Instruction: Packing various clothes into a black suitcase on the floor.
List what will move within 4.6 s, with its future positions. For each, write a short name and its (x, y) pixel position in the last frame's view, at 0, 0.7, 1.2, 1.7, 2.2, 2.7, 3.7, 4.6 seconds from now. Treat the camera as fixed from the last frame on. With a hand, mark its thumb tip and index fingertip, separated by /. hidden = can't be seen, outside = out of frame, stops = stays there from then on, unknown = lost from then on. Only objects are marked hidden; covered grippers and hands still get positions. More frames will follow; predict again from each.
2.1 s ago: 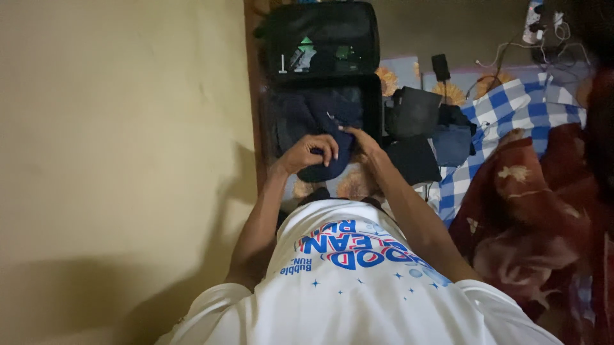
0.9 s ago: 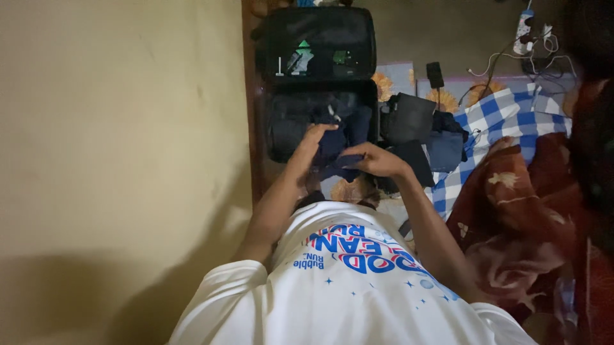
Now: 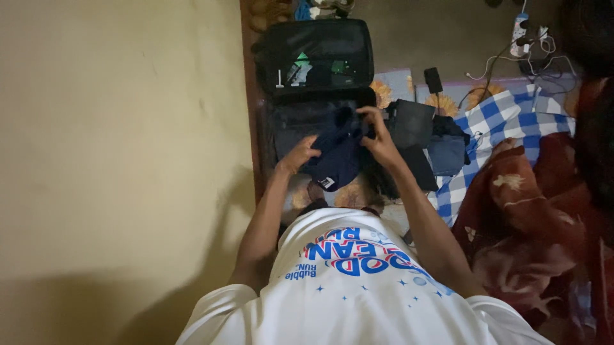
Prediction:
navy blue garment with white tag: (338, 150) (340, 144) (339, 149) (336, 139) (339, 133) (346, 148) (334, 139) (337, 147)
left hand: (320, 155)/(332, 144) (312, 140)/(321, 124) (319, 151)/(333, 132) (294, 123)/(302, 116) (312, 123)/(316, 120) (307, 143)/(290, 138) (294, 154)/(291, 126) (284, 127)/(280, 122)
right hand: (366, 141)/(362, 112) (372, 136)/(364, 119) (355, 134)/(359, 102) (360, 130)/(373, 106) (373, 133)/(372, 117) (372, 134)/(371, 113) (365, 142)/(366, 117) (376, 139)/(370, 128)

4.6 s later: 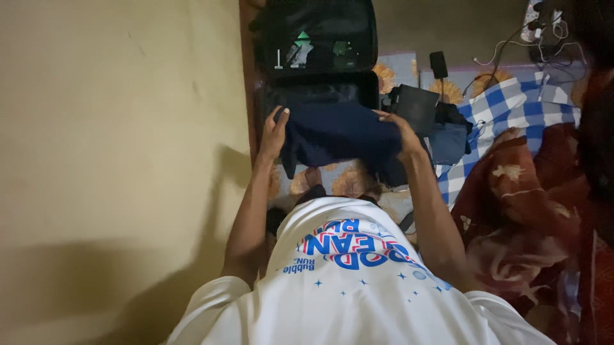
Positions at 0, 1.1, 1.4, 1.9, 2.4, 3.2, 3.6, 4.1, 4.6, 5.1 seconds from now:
navy blue garment with white tag: (341, 132) (347, 118) (347, 122) (348, 126) (350, 128) (351, 133) (349, 145) (349, 138) (347, 136) (346, 153)
left hand: (286, 110)/(282, 105) (291, 115)/(296, 112) (291, 123)/(296, 119) (293, 130)/(296, 124) (323, 143)/(319, 128) (291, 131)/(312, 124) (315, 150)/(296, 110) (299, 140)/(302, 124) (302, 130)/(298, 122) (357, 140)/(352, 127)
right hand: (382, 125)/(375, 114) (369, 131)/(378, 111) (373, 134)/(387, 98) (382, 115)/(391, 104) (358, 131)/(352, 117) (387, 117)/(387, 102) (370, 138)/(383, 100) (374, 130)/(374, 114) (365, 159)/(367, 122) (367, 153)/(365, 125)

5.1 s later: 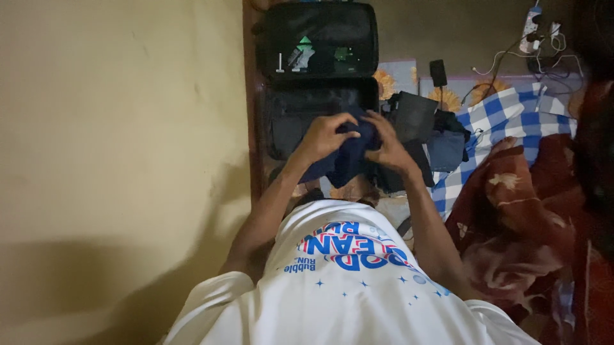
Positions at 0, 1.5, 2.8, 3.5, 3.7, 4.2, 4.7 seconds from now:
navy blue garment with white tag: (347, 149) (318, 123) (280, 106) (261, 99) (261, 102) (265, 108) (258, 110)
left hand: (359, 137)/(355, 123) (318, 139)/(319, 134) (269, 130)/(256, 136) (247, 124)/(230, 108) (242, 136)/(234, 122) (248, 114)/(240, 116) (229, 125)/(226, 118)
right hand: (368, 149)/(367, 121) (334, 137)/(332, 143) (307, 120)/(308, 125) (285, 127)/(290, 133) (279, 131)/(294, 126) (293, 149)/(292, 145) (292, 138)/(294, 144)

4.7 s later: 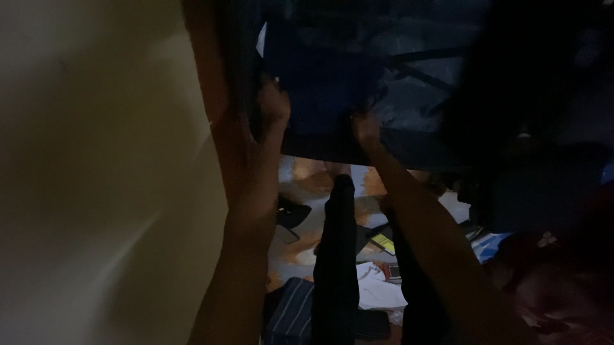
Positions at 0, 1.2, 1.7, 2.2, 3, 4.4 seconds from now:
navy blue garment with white tag: (320, 86) (320, 104) (323, 105) (318, 92) (364, 116) (364, 116)
black folded garment: (537, 187) (537, 187) (537, 187) (537, 187) (537, 187) (547, 215)
left hand: (276, 89)/(273, 75) (308, 123)/(274, 114) (290, 127)/(268, 114) (300, 112)/(293, 74) (406, 168)/(405, 157) (461, 202)/(455, 178)
right hand: (356, 109)/(355, 115) (336, 140)/(341, 135) (342, 140)/(352, 134) (368, 111)/(384, 108) (431, 177)/(415, 162) (501, 207)/(518, 201)

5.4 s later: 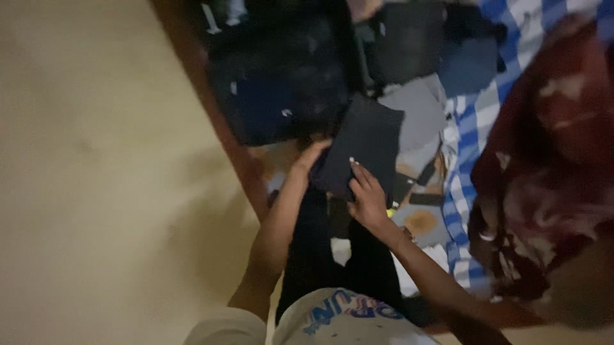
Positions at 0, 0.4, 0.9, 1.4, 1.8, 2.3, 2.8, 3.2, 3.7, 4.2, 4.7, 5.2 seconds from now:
black folded garment: (363, 149) (322, 140) (309, 139) (302, 140) (296, 147) (296, 146) (293, 140) (287, 143) (285, 147) (293, 141) stops
left hand: (334, 138)/(339, 144) (319, 148)/(308, 139) (296, 143)/(301, 132) (287, 141)/(295, 127) (296, 142)/(292, 122) (301, 132)/(285, 116) (270, 118)/(271, 122) (282, 119)/(281, 133) (285, 129)/(287, 124) (292, 123)/(288, 127) (293, 131)/(286, 119) (297, 136)/(294, 122)
right hand: (350, 201)/(353, 185) (314, 171)/(344, 139) (338, 132)/(334, 123) (309, 134)/(313, 119) (314, 136)/(315, 131) (314, 134)/(314, 132) (333, 134)/(334, 122) (306, 147)/(311, 127) (284, 143)/(307, 114) (295, 135)/(314, 115) (325, 118)/(322, 106) (307, 122)/(320, 102)

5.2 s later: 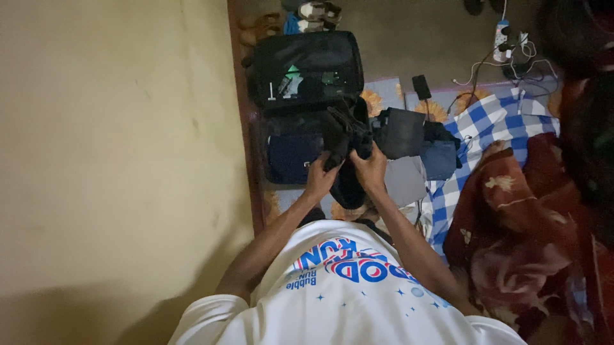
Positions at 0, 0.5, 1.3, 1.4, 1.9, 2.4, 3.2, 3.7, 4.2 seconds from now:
black folded garment: (346, 151) (341, 153) (340, 156) (340, 155) (337, 147) (344, 143) (344, 145) (340, 169) (318, 177)
left hand: (341, 161)/(338, 154) (334, 154)/(336, 155) (331, 156)/(322, 152) (331, 159)/(320, 159) (339, 161)/(332, 152) (339, 158)/(343, 167) (325, 143)/(343, 130) (339, 170)/(332, 142) (304, 158)/(301, 151)
right hand: (352, 149)/(360, 142) (342, 158)/(351, 149) (353, 153)/(350, 155) (357, 151)/(353, 158) (339, 157)/(339, 154) (348, 147)/(358, 140) (346, 153)/(358, 140) (342, 166)/(345, 141) (339, 178)/(341, 159)

